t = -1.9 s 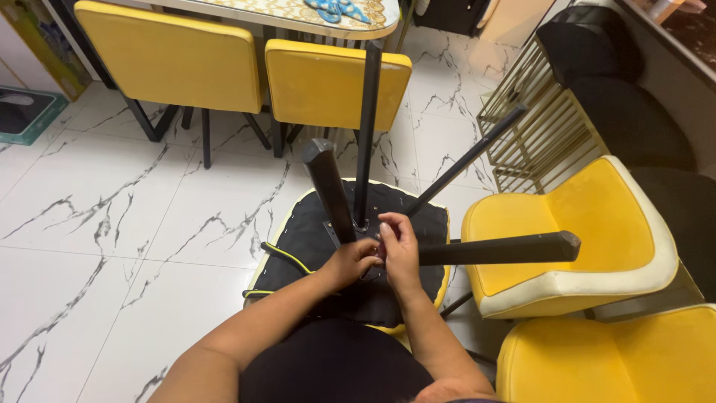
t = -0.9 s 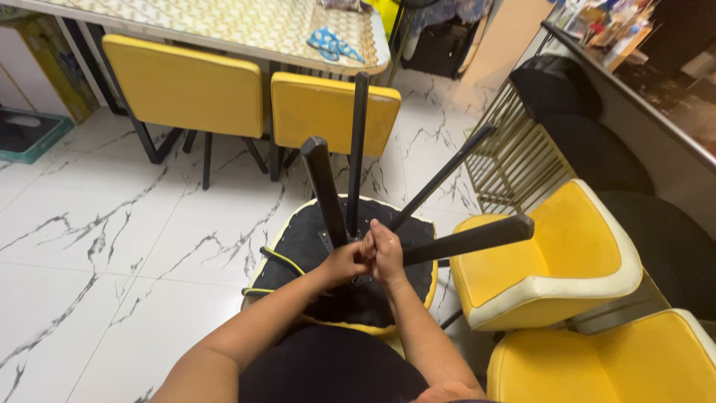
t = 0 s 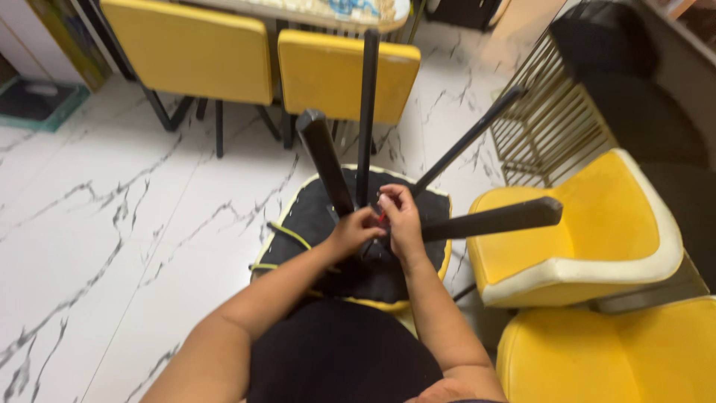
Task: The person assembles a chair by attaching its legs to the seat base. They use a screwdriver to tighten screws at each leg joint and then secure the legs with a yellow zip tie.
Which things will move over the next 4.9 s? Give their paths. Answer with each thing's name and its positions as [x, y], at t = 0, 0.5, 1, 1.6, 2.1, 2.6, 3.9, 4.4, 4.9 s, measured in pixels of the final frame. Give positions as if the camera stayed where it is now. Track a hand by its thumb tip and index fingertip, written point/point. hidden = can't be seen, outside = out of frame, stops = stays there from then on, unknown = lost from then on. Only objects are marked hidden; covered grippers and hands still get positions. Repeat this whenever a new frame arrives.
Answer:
red-handled screwdriver: [383, 217] [379, 225] [381, 227] [374, 224] [372, 238] [393, 240] [435, 226] [431, 223] [421, 217]
left hand: [381, 233]/[377, 225] [380, 244]/[374, 236] [376, 242]/[375, 236] [375, 242]/[369, 235] [357, 267]/[358, 262] [357, 273]/[356, 260] [377, 249]/[380, 247] [417, 225]/[423, 220] [422, 237]/[428, 232]
right hand: [384, 199]/[385, 193] [379, 206]/[383, 199] [384, 206]/[386, 197] [378, 199]/[380, 196] [376, 201]/[369, 204] [402, 211]/[404, 209] [450, 194]/[448, 203] [442, 194]/[442, 202] [424, 194]/[425, 201]

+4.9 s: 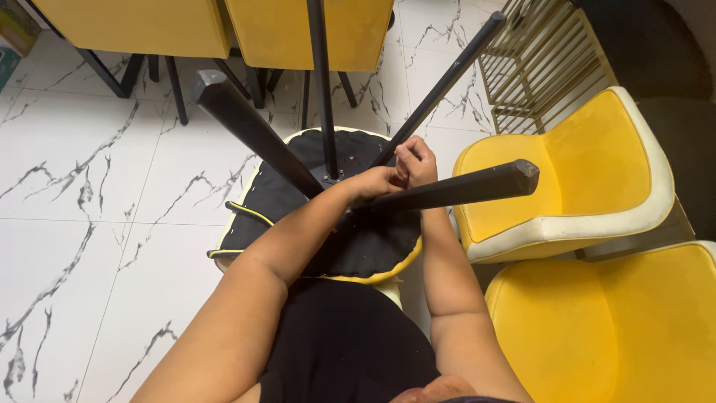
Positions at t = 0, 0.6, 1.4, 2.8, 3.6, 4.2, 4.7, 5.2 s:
right hand: [400, 148]/[403, 155] [397, 149]/[396, 164] [414, 142]/[411, 145] [413, 146]/[415, 141] [413, 136]/[407, 141] [423, 137]/[417, 140] [406, 136]/[400, 140] [403, 136]/[397, 141]

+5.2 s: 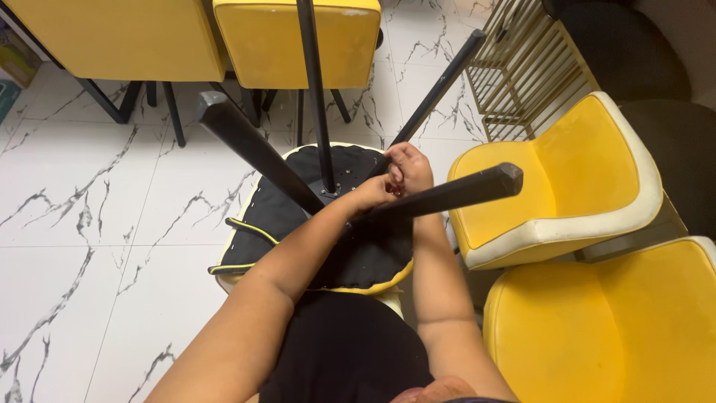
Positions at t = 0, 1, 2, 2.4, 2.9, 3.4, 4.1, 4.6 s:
right hand: [396, 150]/[391, 155] [418, 159]/[415, 165] [406, 147]/[401, 152] [410, 151]/[405, 158] [401, 167]/[410, 165] [404, 181]/[414, 170] [407, 187]/[413, 180] [407, 187]/[410, 181]

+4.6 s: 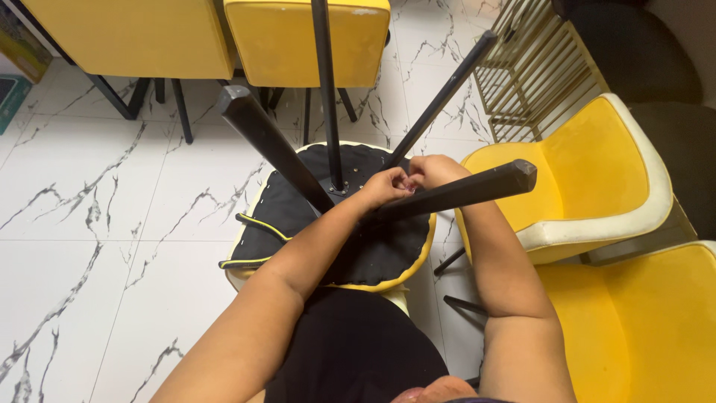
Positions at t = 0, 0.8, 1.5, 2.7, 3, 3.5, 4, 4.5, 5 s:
red-handled screwdriver: [409, 181] [391, 149] [385, 148] [309, 117] [308, 126] [308, 128] [309, 123] [333, 122] [347, 130]
yellow chair with black underside and four black legs: [347, 207] [340, 207] [343, 208] [338, 206] [339, 209] [340, 209] [341, 206] [334, 210] [333, 204]
left hand: [411, 195]/[407, 184] [284, 168]/[284, 165] [319, 143]/[320, 141] [330, 146]/[334, 144] [329, 155]/[332, 151] [330, 154]/[333, 148] [330, 152]/[333, 147] [338, 147]/[340, 143] [343, 150]/[346, 146]
right hand: [411, 181]/[414, 175] [397, 151]/[396, 146] [396, 148]/[396, 143] [387, 216]/[385, 207] [390, 213]/[384, 209] [389, 212]/[383, 210] [399, 211]/[389, 203] [359, 130]/[360, 109] [340, 90]/[336, 92]

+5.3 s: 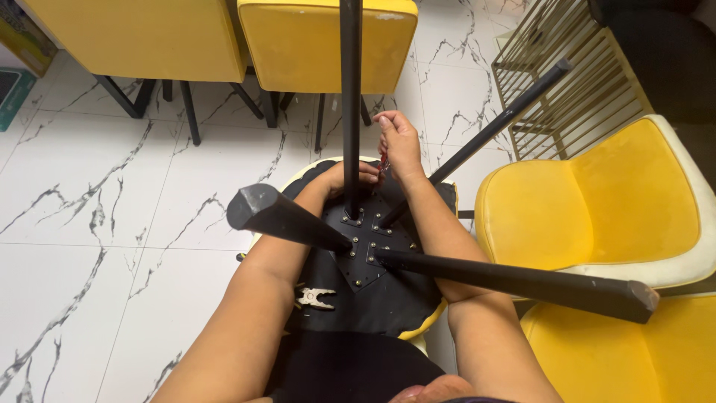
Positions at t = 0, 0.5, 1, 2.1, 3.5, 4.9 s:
right hand: [382, 118]/[375, 121] [389, 119]/[382, 122] [384, 122]/[378, 125] [381, 116]/[381, 119] [388, 178]/[394, 168] [384, 178]/[389, 159]

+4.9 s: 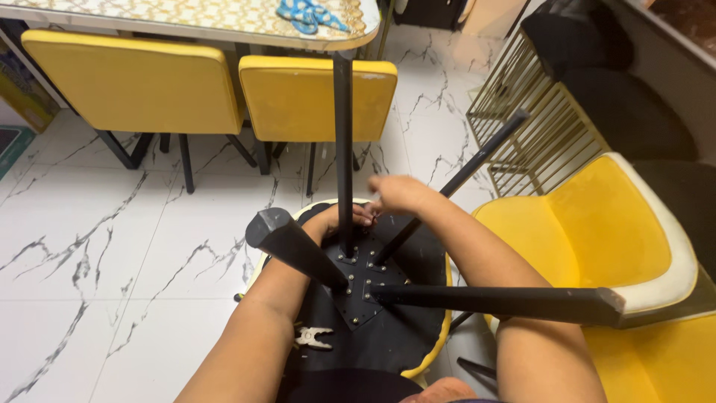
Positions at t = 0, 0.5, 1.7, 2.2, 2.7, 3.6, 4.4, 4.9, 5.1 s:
right hand: [373, 210]/[377, 193] [378, 211]/[378, 201] [369, 196]/[385, 187] [372, 204]/[387, 196] [376, 205]/[380, 187] [376, 205]/[381, 196] [377, 203]/[386, 191] [373, 201]/[378, 188] [380, 202]/[391, 199]

